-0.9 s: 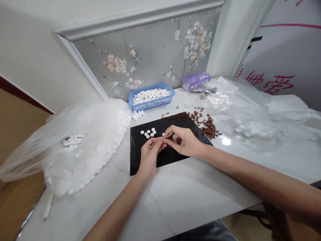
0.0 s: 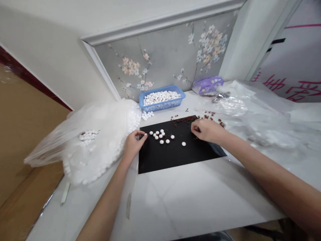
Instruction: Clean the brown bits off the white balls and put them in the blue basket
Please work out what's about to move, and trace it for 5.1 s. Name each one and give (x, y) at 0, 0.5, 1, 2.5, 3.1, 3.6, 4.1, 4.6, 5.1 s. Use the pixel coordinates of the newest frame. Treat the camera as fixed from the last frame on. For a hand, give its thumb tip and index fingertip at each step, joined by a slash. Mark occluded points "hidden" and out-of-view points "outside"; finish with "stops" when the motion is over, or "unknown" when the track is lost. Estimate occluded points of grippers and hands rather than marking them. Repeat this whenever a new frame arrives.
white ball: hidden hidden (146, 118) (175, 133) hidden hidden hidden hidden (149, 132)
left hand: (147, 135)/(145, 135) (142, 121)/(143, 118) (148, 120)/(148, 118) (175, 136)/(174, 134) (177, 142)/(179, 141) (176, 142)/(177, 144) (179, 144)/(179, 143) (177, 140)/(178, 138) (154, 132)/(152, 130)
right hand: (195, 130)/(195, 133) (187, 126)/(186, 128) (185, 122)/(185, 124) (177, 132)/(180, 135) (177, 141)/(177, 139) unknown

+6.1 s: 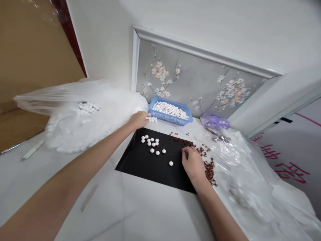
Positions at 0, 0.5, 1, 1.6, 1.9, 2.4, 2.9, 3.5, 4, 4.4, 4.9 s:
white ball: hidden (156, 120) (164, 152) (164, 155) (164, 156) (164, 156) (164, 155) (164, 154) (163, 153) stops
left hand: (149, 120)/(151, 118) (156, 122)/(156, 121) (164, 154)/(165, 151) (166, 158)/(165, 155) (165, 159)/(165, 156) (165, 158)/(165, 155) (165, 158)/(165, 156) (165, 155)/(165, 154) (163, 154)/(163, 154) (161, 153)/(161, 153) (162, 151)/(160, 153)
right hand: (184, 151)/(182, 151) (184, 147)/(181, 147) (170, 154)/(169, 147) (169, 156)/(170, 155) (169, 157)/(169, 156) (169, 157)/(168, 155) (169, 157)/(168, 153) (168, 157)/(165, 152) (165, 159)/(162, 152) (163, 158)/(163, 151) (163, 158)/(161, 152)

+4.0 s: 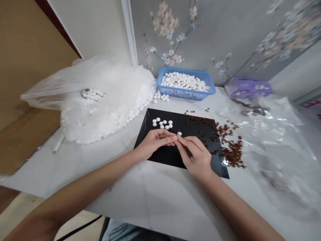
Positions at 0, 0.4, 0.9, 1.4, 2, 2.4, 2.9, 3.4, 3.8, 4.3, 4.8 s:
white ball: (176, 138) (174, 137) (175, 136) (167, 131) (166, 132) (167, 129) (167, 122) (169, 128) (171, 133) hidden hidden
white ball: hidden hidden hidden hidden hidden (170, 98) (191, 115) (192, 120) (186, 126) (169, 133) (176, 137)
left hand: (176, 140)/(176, 138) (174, 139)/(174, 138) (175, 137)/(173, 138) (169, 133)/(170, 129) (168, 133)/(166, 133) (166, 131)/(172, 125) (165, 124)/(169, 116) (169, 130)/(170, 128) (172, 136)/(173, 133) (170, 135)/(176, 129) (178, 142)/(180, 137)
right hand: (179, 145)/(175, 138) (176, 143)/(176, 137) (176, 143)/(173, 138) (180, 136)/(179, 133) (171, 108)/(172, 107) (169, 100)/(172, 99) (189, 119)/(191, 119) (192, 121)/(192, 122) (187, 128)/(186, 129) (172, 133)/(175, 133) (207, 132)/(204, 131)

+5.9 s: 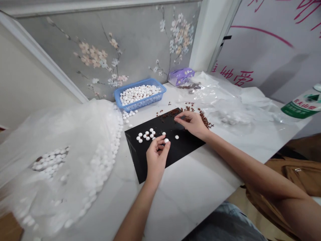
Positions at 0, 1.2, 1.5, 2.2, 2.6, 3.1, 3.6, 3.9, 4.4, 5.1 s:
white ball: (166, 141) (165, 137) (165, 138) (166, 139) (164, 137) (163, 137) (164, 137) (163, 138) (163, 137) (149, 137)
left hand: (170, 141)/(167, 137) (167, 140)/(165, 134) (167, 140)/(164, 135) (166, 141)/(165, 135) (165, 139)/(165, 135) (164, 139)/(164, 136) (165, 140)/(165, 136) (165, 140)/(164, 136) (164, 139)/(163, 136) (154, 137)/(150, 135)
right hand: (176, 119)/(176, 120) (169, 131)/(169, 134) (167, 132)/(168, 136) (167, 134)/(167, 136) (166, 132)/(168, 133) (166, 141)/(167, 135) (165, 140)/(166, 137) (165, 140)/(165, 137) (165, 140)/(164, 136) (172, 132)/(167, 130)

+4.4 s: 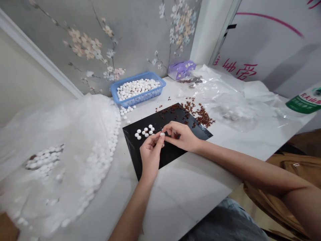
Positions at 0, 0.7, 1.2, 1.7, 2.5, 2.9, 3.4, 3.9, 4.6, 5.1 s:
white ball: (162, 135) (148, 134) (147, 135) hidden hidden hidden hidden hidden hidden hidden
handful of white balls: (145, 132) (145, 132) (145, 132) (145, 132) (156, 137) (153, 139) (149, 140) (147, 138) (146, 140) (148, 138)
left hand: (164, 137)/(163, 133) (153, 134)/(149, 133) (149, 135)/(147, 132) (148, 136)/(145, 131) (148, 134)/(152, 133) (146, 135)/(148, 132) (142, 134)/(140, 130) (141, 135)/(137, 130) (137, 137)/(136, 133) (136, 137)/(137, 133)
right hand: (164, 138)/(163, 133) (171, 128)/(166, 126) (165, 134)/(166, 131) (173, 128)/(173, 127) (157, 155)/(152, 127) (148, 151)/(144, 126) (145, 147)/(141, 133) (144, 145)/(140, 131) (144, 144)/(145, 138) (145, 141)/(146, 136)

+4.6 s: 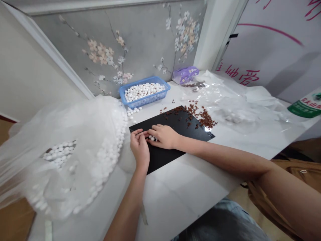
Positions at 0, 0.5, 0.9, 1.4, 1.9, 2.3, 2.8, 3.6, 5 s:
handful of white balls: (151, 138) (153, 136) (153, 137) (156, 132) (135, 82) (133, 87) hidden hidden hidden
white ball: hidden hidden hidden hidden hidden hidden (132, 127) (144, 133) (145, 132)
left hand: (143, 134)/(142, 131) (142, 134)/(143, 131) (142, 134)/(143, 132) (141, 135)/(143, 133) (138, 137)/(141, 135) (138, 138)/(142, 136) (137, 138)/(140, 136) (145, 132)/(146, 131) (143, 131)/(145, 132)
right hand: (149, 141)/(150, 136) (150, 138)/(151, 135) (150, 138)/(152, 135) (152, 134)/(153, 132) (130, 83)/(132, 83) (127, 84)/(132, 88) (132, 129)/(133, 127) (158, 113)/(156, 113) (149, 130)/(147, 127)

